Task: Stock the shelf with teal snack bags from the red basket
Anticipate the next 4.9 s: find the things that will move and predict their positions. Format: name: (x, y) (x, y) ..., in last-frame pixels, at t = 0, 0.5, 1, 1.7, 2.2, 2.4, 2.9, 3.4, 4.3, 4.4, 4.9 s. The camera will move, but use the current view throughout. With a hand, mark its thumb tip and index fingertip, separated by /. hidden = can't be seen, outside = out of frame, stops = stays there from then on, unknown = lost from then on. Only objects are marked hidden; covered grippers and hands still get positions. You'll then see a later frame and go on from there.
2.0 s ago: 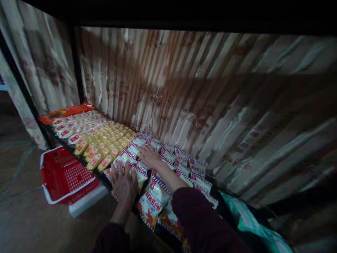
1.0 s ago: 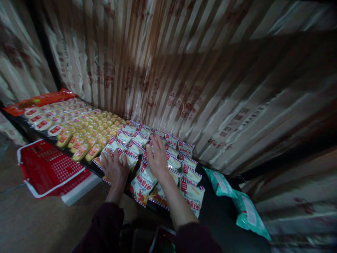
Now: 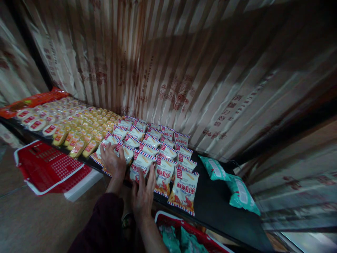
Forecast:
left hand: (120, 147)/(117, 145) (121, 150)/(120, 147) (128, 157)/(120, 147) (127, 150)/(117, 141) (126, 151)/(116, 143) (125, 152)/(117, 144) (124, 152)/(113, 145) (124, 151)/(113, 145) (134, 159)/(131, 149) (137, 159)/(131, 149) (139, 158)/(134, 149)
right hand: (138, 182)/(139, 168) (136, 180)/(140, 167) (136, 181)/(140, 167) (136, 181)/(141, 167) (137, 176)/(142, 163) stops

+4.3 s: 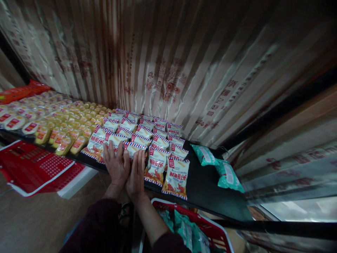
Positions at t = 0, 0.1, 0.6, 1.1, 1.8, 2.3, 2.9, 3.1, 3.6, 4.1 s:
white shrimp snack bag with striped edges: (176, 177) (176, 177) (176, 177) (176, 177) (176, 177) (176, 177) (176, 174) (177, 172) stops
left hand: (126, 152)/(122, 143) (128, 152)/(122, 142) (131, 151)/(125, 142) (133, 153)/(126, 141) (133, 153)/(124, 144) (134, 156)/(131, 148) (137, 158)/(135, 149) (138, 159)/(136, 149) (142, 160)/(138, 146) (143, 161)/(139, 146)
right hand: (130, 167)/(138, 155) (131, 168)/(138, 155) (148, 178)/(154, 164) (147, 175)/(153, 162) (147, 177)/(150, 162) (151, 184)/(154, 170) (173, 181)/(190, 173) (175, 178)/(192, 171) (172, 175)/(185, 166) (173, 174)/(191, 167)

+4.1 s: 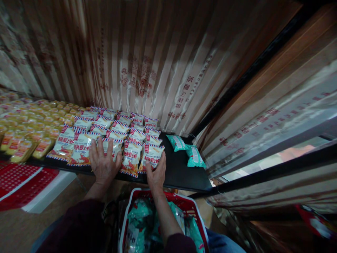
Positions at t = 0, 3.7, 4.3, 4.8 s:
left hand: (119, 153)/(113, 140) (151, 163)/(150, 148) (167, 205)/(177, 195) (159, 239)/(163, 221)

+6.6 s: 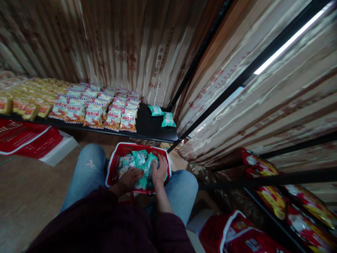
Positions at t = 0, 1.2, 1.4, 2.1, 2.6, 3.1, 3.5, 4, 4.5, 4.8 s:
teal snack bag with white label: hidden (125, 164) (124, 164) (123, 165) (123, 165) (120, 157) (119, 157) (137, 159) (136, 160) (138, 158)
left hand: (137, 179)/(143, 178) (123, 166)/(120, 158) (123, 165)/(120, 161) (125, 165)/(124, 163) (125, 161)/(127, 163) (124, 157)/(123, 153) (122, 156)/(121, 155) (138, 167)/(138, 155) (135, 166)/(132, 157) (137, 163)/(133, 154)
right hand: (155, 161)/(159, 155) (135, 178)/(136, 167) (135, 182)/(134, 173) (146, 164)/(146, 163) (146, 164)/(147, 161) (136, 171)/(136, 166) (145, 167)/(143, 162) (144, 163)/(144, 158) (147, 161)/(146, 160) (144, 162)/(144, 165)

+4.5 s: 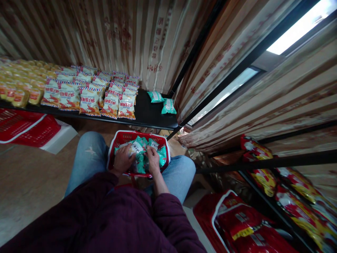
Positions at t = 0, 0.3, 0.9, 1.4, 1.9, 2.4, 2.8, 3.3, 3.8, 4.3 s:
teal snack bag with white label: (136, 148) (138, 145) (138, 148) (139, 147) (139, 143) (141, 144) (141, 143) (141, 142) (140, 144) (137, 144)
left hand: (135, 153)/(132, 145) (138, 150)/(133, 142) (139, 149)/(132, 140) (139, 144)/(139, 145) (140, 138)/(138, 140) (141, 138)/(141, 141) (142, 141)/(140, 142) (137, 143)/(135, 143) (141, 143)/(144, 142) (137, 142)/(139, 146)

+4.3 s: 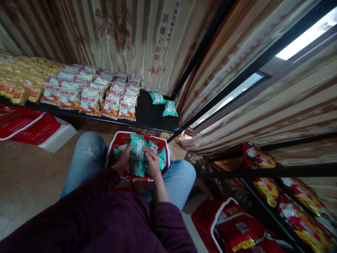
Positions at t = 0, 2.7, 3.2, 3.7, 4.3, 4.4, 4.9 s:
teal snack bag with white label: (137, 147) (145, 146) (153, 144) (163, 133) (166, 109) (165, 105) (156, 96)
left hand: (136, 145)/(138, 149) (141, 147)/(138, 144) (151, 142)/(148, 139) (161, 130)/(159, 130) (160, 111)/(157, 104) (158, 106)/(158, 102) (152, 103)/(150, 96)
right hand: (146, 153)/(143, 150) (146, 152)/(147, 148) (154, 148)/(152, 147) unknown

